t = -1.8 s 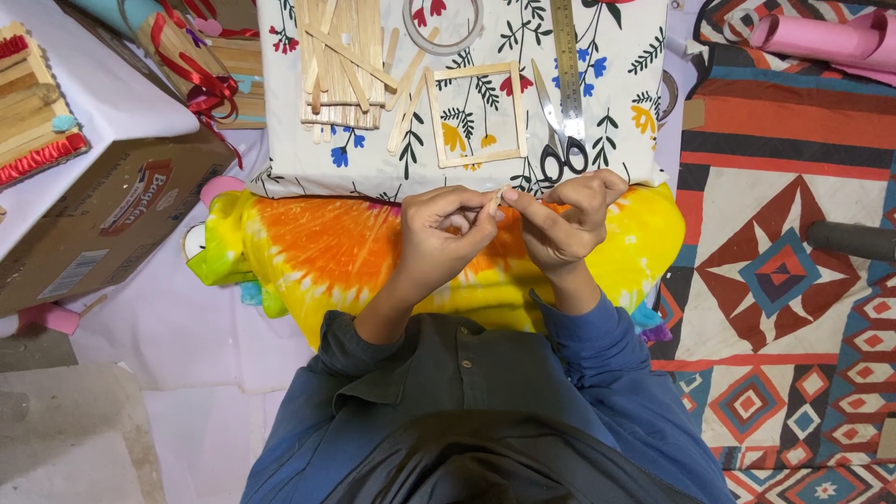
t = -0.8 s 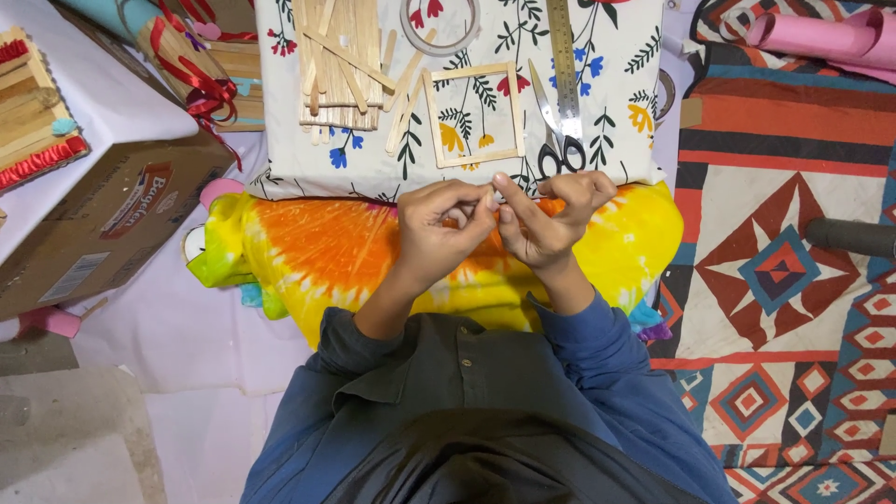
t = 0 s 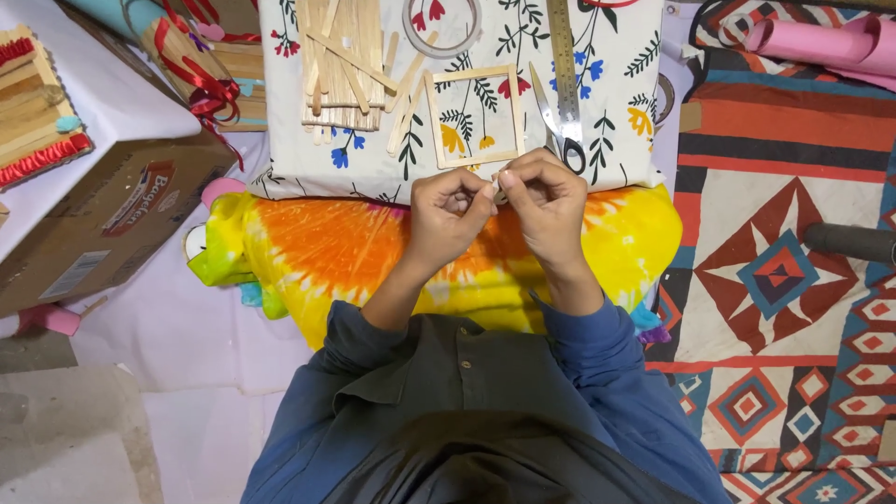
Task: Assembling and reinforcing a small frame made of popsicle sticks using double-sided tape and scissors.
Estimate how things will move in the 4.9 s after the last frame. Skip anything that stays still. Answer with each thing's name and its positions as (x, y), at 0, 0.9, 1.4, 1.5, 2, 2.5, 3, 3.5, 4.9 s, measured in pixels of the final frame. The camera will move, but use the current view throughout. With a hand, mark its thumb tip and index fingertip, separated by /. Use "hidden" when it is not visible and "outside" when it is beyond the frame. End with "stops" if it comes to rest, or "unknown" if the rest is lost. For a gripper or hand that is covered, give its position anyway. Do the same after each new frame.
wooden popsicle stick with taped ends: (493, 188) (453, 154) (456, 119) (456, 119) (448, 136) (446, 141) (445, 141) (456, 146) (487, 125)
left hand: (490, 186)/(493, 200) (492, 157)/(496, 149) (482, 137)/(484, 135) (478, 137)/(479, 140) (486, 157)/(480, 162) (488, 162)/(482, 165) (488, 163)/(482, 166) (496, 169)/(490, 169) (475, 166)/(472, 166)
right hand: (500, 176)/(502, 188) (509, 157)/(514, 163) (503, 144)/(503, 152) (502, 148)/(501, 154) (505, 162)/(502, 159) (506, 167)/(501, 162) (508, 168)/(500, 167) (512, 161)/(512, 168) (550, 126)/(549, 131)

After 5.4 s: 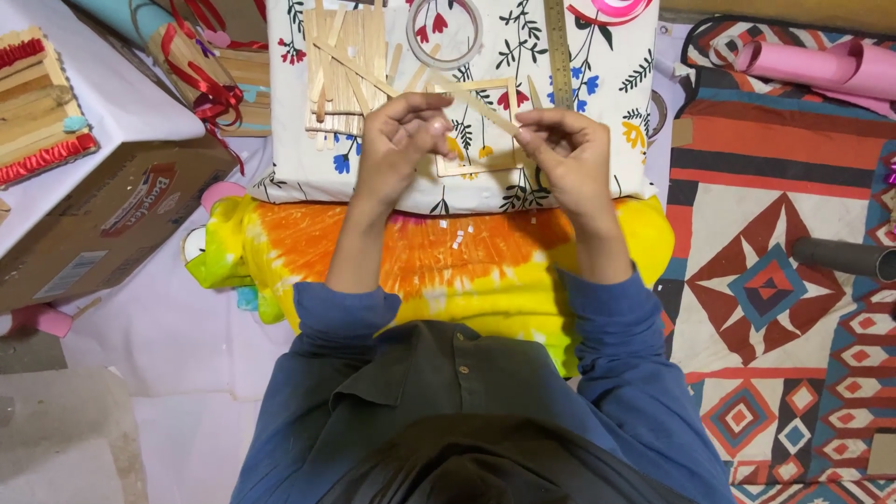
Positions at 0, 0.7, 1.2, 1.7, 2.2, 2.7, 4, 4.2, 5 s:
wooden popsicle stick with taped ends: (476, 104) (448, 101) (449, 108) (449, 114) (451, 116) (455, 118) (467, 122) stops
left hand: (444, 118)/(448, 100) (480, 140)/(476, 140) (479, 141)/(482, 149) (480, 144)/(482, 152) (484, 145)/(483, 156) (485, 144)/(486, 155) (490, 158)/(488, 164) (491, 161)/(489, 165) (496, 166)/(496, 170)
right hand: (515, 134)/(519, 118) (499, 148)/(497, 144) (503, 149)/(495, 149) (503, 152)/(495, 152) (503, 156)/(496, 155) (506, 156)/(497, 153) (510, 161)/(512, 164) (509, 159)/(511, 165) (515, 169)/(511, 168)

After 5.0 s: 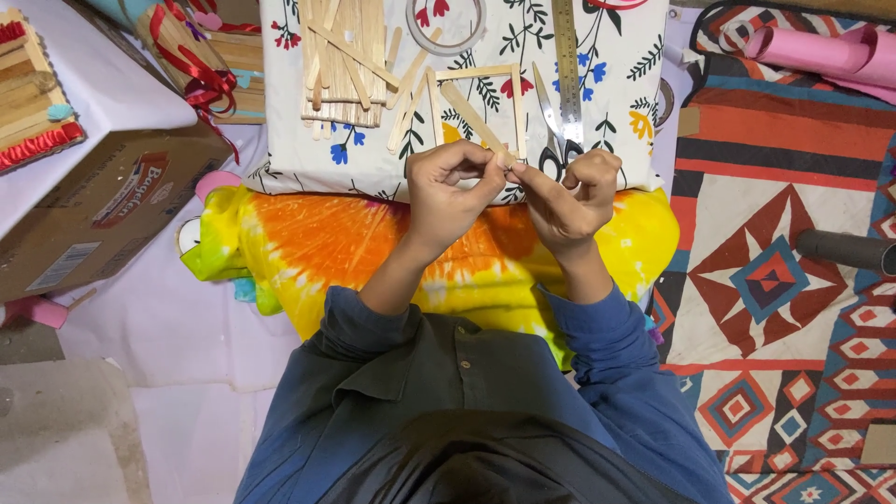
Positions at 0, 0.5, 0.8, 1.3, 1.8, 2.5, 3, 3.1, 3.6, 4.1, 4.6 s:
wooden popsicle stick with taped ends: (475, 120) (475, 120) (465, 113) (453, 114) (460, 127) (461, 128) (471, 124) (475, 124) (467, 115) (480, 110) (565, 119)
left hand: (499, 160)/(500, 165) (503, 157)/(502, 164) (501, 154)/(501, 163) (486, 146)/(486, 157) (493, 156)/(489, 165) (497, 157)/(492, 165) (494, 162)/(492, 166) (496, 164)/(493, 166) (482, 146)/(484, 153) (477, 142)/(482, 140) (472, 108)/(480, 103)
right hand: (520, 164)/(515, 164) (523, 159)/(518, 161) (518, 163)/(513, 158) (509, 158)/(502, 151) (517, 158)/(503, 157) (521, 159)/(506, 161) (514, 158)/(514, 164) (512, 155)/(520, 160) (504, 165)/(520, 173) (550, 134)/(553, 132) (569, 117)/(561, 122)

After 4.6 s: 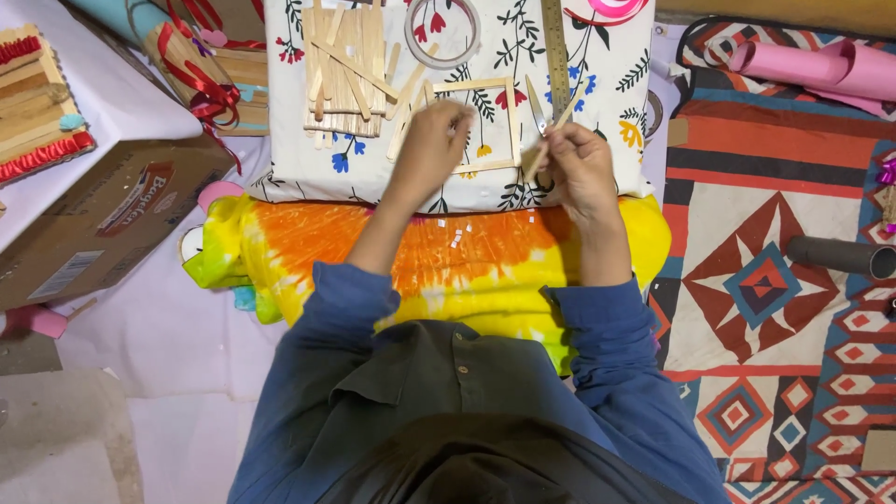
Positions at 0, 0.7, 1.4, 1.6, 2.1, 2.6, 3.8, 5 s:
wooden popsicle stick with taped ends: (554, 132) (566, 131) (516, 133) (459, 153) (420, 140) stops
square popsicle stick frame: (473, 126) (472, 130) (453, 143) (459, 135) stops
left hand: (466, 122)/(474, 117) (443, 123)/(435, 117) (446, 157)/(424, 124) (422, 171)/(413, 153) (427, 163)/(428, 140) (446, 182)/(433, 146) (451, 195)/(427, 129) (446, 194)/(432, 118)
right hand: (558, 130)/(551, 135) (568, 129)/(560, 134) (526, 132)/(527, 129) (470, 150)/(474, 148) (438, 143)/(443, 142) (440, 142)/(443, 141) (437, 148)/(441, 127) (440, 147)/(445, 141)

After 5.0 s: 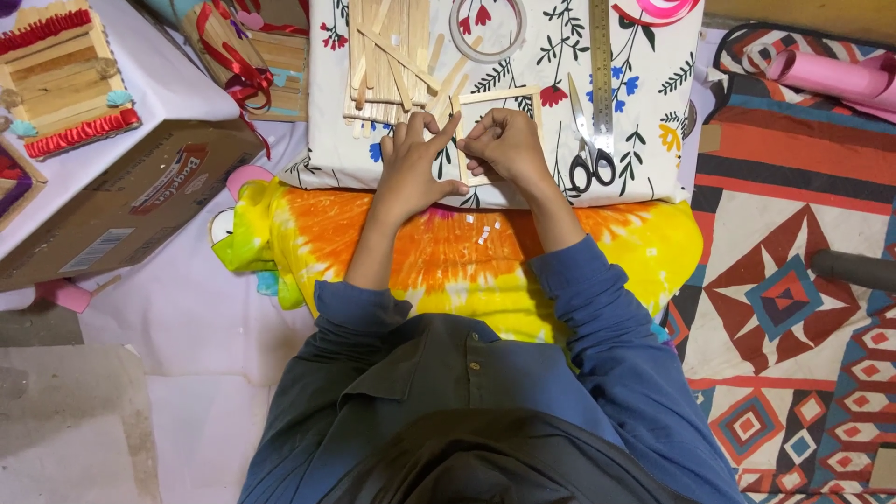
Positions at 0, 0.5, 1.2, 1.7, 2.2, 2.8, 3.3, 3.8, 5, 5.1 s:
roll of double-sided tape: (487, 24) (487, 24) (487, 24) (487, 24) (487, 24) (487, 24) (487, 24) (487, 24) (494, 69) (494, 69)
plain wooden popsicle stick: (377, 24) (377, 24) (377, 24) (377, 24) (382, 36) (354, 49) (388, 49) (490, 129) (515, 66) (516, 61)
left hand: (468, 194)/(458, 117) (464, 188)/(451, 100) (462, 182)/(449, 93) (351, 77)/(337, 55) (370, 73)/(365, 71) (350, 76)/(346, 77) (371, 71)/(366, 74) (470, 140)/(481, 139) (505, 95)/(490, 95) (507, 93)/(490, 95)
right hand: (465, 147)/(471, 140) (469, 175)/(481, 163) (465, 170)/(465, 152) (563, 138)/(565, 133) (531, 148)/(531, 143) (501, 138)/(500, 133) (464, 126)/(460, 117) (485, 116)/(487, 122) (528, 72)/(526, 65) (525, 73)/(526, 65)

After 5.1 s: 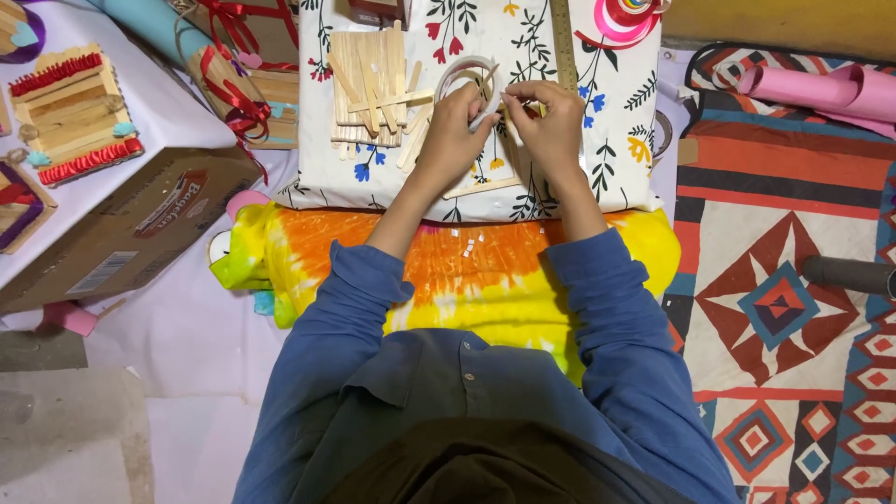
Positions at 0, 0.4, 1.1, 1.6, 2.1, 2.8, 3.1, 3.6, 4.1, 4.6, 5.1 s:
roll of double-sided tape: (469, 92) (469, 90) (468, 91) (476, 92) (493, 112) (516, 126) (516, 129) (500, 117) (511, 128) (509, 128) (499, 127)
black-handled scissors: (528, 138) (528, 138) (528, 138) (557, 152) (579, 168) (563, 161) (603, 145) (573, 141) (549, 117) stops
plain wooden popsicle stick: (484, 84) (472, 101) (450, 85) (448, 94) (454, 106) (476, 122) (477, 130) (457, 131) (501, 147) stops
left hand: (492, 117)/(475, 119) (491, 110)/(493, 97) (482, 103)/(478, 111) (485, 116)/(454, 135) (498, 134)/(453, 144) (516, 148)/(471, 158) (516, 151)/(471, 164) (502, 146)/(456, 167) (520, 160)/(473, 183) (513, 168)/(514, 162) (516, 160)/(482, 182)
right hand: (507, 98)/(507, 91) (506, 101)/(505, 91) (531, 130)/(533, 118) (561, 188)/(576, 191) (570, 201)/(584, 185) (576, 208)/(580, 191) (568, 177)/(587, 171) (573, 176)/(592, 172) (539, 149)/(546, 138) (537, 146)/(542, 149) (530, 146)/(535, 151)

